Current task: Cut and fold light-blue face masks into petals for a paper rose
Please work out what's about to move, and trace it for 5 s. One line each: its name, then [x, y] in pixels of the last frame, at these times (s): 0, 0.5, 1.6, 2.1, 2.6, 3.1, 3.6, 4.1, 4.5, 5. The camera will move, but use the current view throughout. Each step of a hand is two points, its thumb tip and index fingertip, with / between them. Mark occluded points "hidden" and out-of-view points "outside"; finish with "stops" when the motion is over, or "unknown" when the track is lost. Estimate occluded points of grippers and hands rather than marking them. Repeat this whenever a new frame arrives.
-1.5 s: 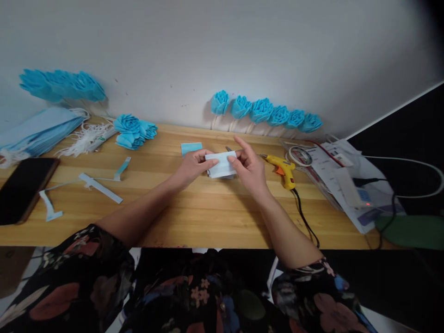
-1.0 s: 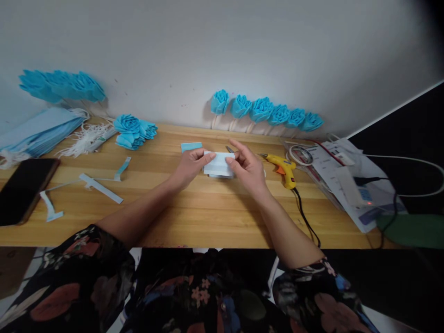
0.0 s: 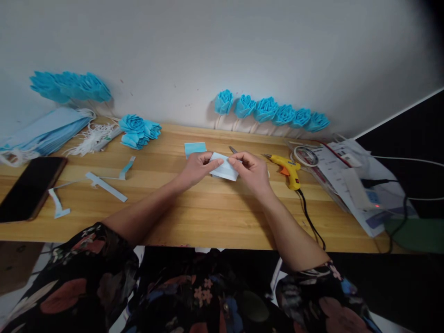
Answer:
folded light-blue mask piece: [223, 167] [226, 172] [235, 168] [241, 177] [265, 144] [231, 162] [226, 164] [230, 161] [227, 157] [226, 159]
left hand: [225, 161]/[220, 166] [226, 162]/[217, 172] [226, 169]/[216, 175] [226, 164]/[218, 165] [226, 171]/[232, 165] [226, 195]/[228, 185] [214, 173]/[215, 178] [220, 185]/[225, 173] [221, 189]/[227, 176] [220, 190]/[226, 179]
right hand: [229, 160]/[228, 163] [226, 161]/[226, 166] [232, 157]/[232, 161] [227, 162]/[227, 164] [264, 140]/[264, 143] [228, 161]/[232, 164] [228, 164]/[225, 161] [231, 164]/[228, 151] [231, 164]/[227, 162] [227, 170]/[225, 164]

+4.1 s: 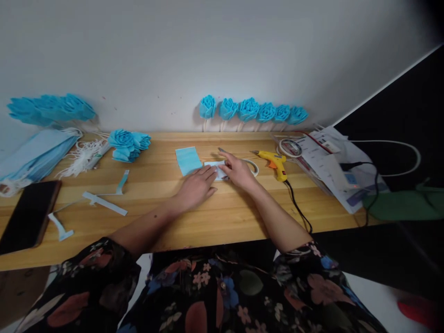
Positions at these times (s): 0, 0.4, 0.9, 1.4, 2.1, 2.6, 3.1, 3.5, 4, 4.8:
light-blue mask piece: [189, 160] [189, 160] [189, 160] [189, 160] [187, 155] [199, 155] [212, 161] [215, 155] [214, 154] [223, 154]
left hand: [215, 186]/[218, 174] [216, 190]/[221, 177] [215, 191]/[220, 179] [214, 198]/[220, 183] [192, 167]/[193, 169] [189, 150]/[191, 150] [196, 156]/[200, 157] [197, 153]/[191, 157] [196, 150]/[190, 156] [204, 164]/[199, 152]
right hand: [222, 165]/[218, 153] [222, 165]/[219, 163] [220, 171]/[217, 166] [219, 167]/[213, 168] [214, 173]/[210, 172] [228, 152]/[221, 148] [228, 154]/[227, 163] [231, 149]/[233, 154] [232, 150]/[233, 155] [238, 147]/[238, 151]

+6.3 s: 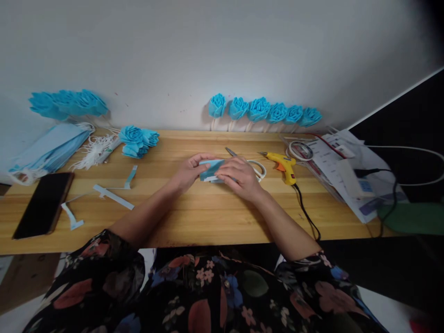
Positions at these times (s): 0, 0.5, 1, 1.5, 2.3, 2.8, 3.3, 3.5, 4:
light-blue mask piece: [212, 168] [216, 166] [217, 166] [220, 167] [223, 172] [225, 174] [223, 178] [222, 179] [223, 173]
left hand: [213, 162]/[213, 159] [217, 168]/[221, 154] [216, 167]/[216, 146] [218, 170]/[217, 153] [219, 171]/[213, 173] [220, 177]/[213, 175] [220, 175]/[218, 175] [219, 174]/[217, 177] [218, 172]/[214, 176]
right hand: [218, 175]/[214, 178] [220, 170]/[215, 170] [219, 170]/[221, 148] [226, 163]/[226, 166] [227, 162]/[228, 166] [226, 162]/[228, 166] [224, 165]/[225, 168] [221, 167]/[222, 170] [218, 172]/[220, 170]

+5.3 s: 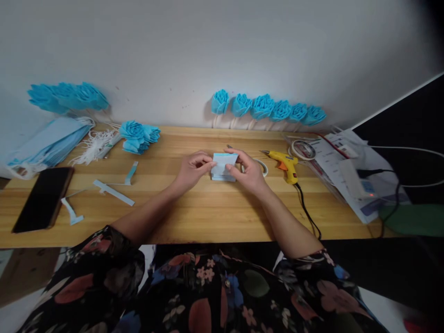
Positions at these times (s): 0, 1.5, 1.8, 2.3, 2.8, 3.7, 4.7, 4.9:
left hand: [219, 163]/[213, 168] [220, 173]/[217, 176] [220, 173]/[216, 176] [221, 170]/[219, 166] [221, 168]/[215, 171] [218, 162]/[209, 163] [214, 159]/[207, 161] [220, 165]/[212, 165]
right hand: [226, 166]/[222, 152] [231, 159]/[232, 161] [231, 159]/[232, 162] [226, 164]/[226, 167] [219, 170]/[220, 154] stops

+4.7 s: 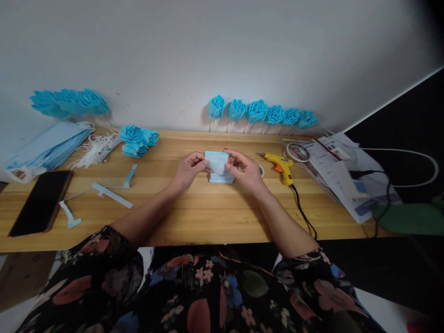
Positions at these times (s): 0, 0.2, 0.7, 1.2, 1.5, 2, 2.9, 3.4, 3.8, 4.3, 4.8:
light-blue mask piece: [216, 162] [221, 168] [222, 175] [226, 171] [226, 170] [226, 171] [220, 168] [215, 162] [214, 160] [220, 166] [217, 168]
left hand: [211, 161]/[205, 163] [217, 167]/[209, 167] [221, 175]/[214, 175] [220, 174]/[213, 177] [220, 174]/[213, 177] [219, 175]/[214, 178] [216, 167]/[210, 172] [212, 160]/[206, 164] [210, 158]/[206, 161] [218, 166]/[210, 169] [219, 169]/[214, 169]
right hand: [224, 165]/[221, 152] [221, 170]/[219, 154] [223, 165]/[222, 166] [231, 159]/[229, 161] [231, 159]/[229, 160] [230, 160]/[229, 162] [216, 173]/[218, 151] [224, 166]/[222, 150] [224, 166]/[221, 151] [219, 166]/[225, 170] [224, 162]/[225, 165]

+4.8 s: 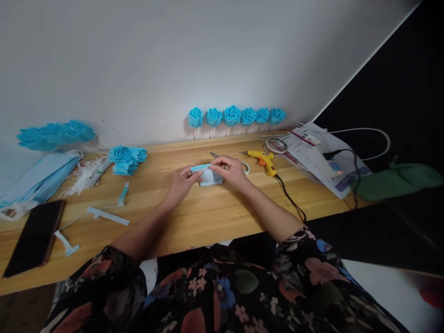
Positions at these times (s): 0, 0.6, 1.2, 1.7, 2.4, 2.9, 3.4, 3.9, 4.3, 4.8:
light-blue mask piece: [204, 171] [197, 166] [189, 159] [187, 157] [179, 154] [178, 155] [179, 155] [187, 159] stops
white-handled scissors: [217, 156] [217, 156] [217, 156] [228, 155] [216, 159] [210, 171] stops
left hand: [206, 172]/[202, 173] [200, 167]/[198, 165] [191, 161]/[188, 158] [188, 157]/[186, 156] [179, 156]/[177, 156] [178, 155]/[176, 156] [178, 157]/[178, 155] [188, 159]/[187, 158] stops
right hand: [210, 165]/[212, 167] [206, 168]/[212, 172] [240, 158]/[238, 159] [229, 164]/[231, 155] [227, 160]/[212, 169] [217, 171]/[205, 180] [216, 173]/[202, 180] stops

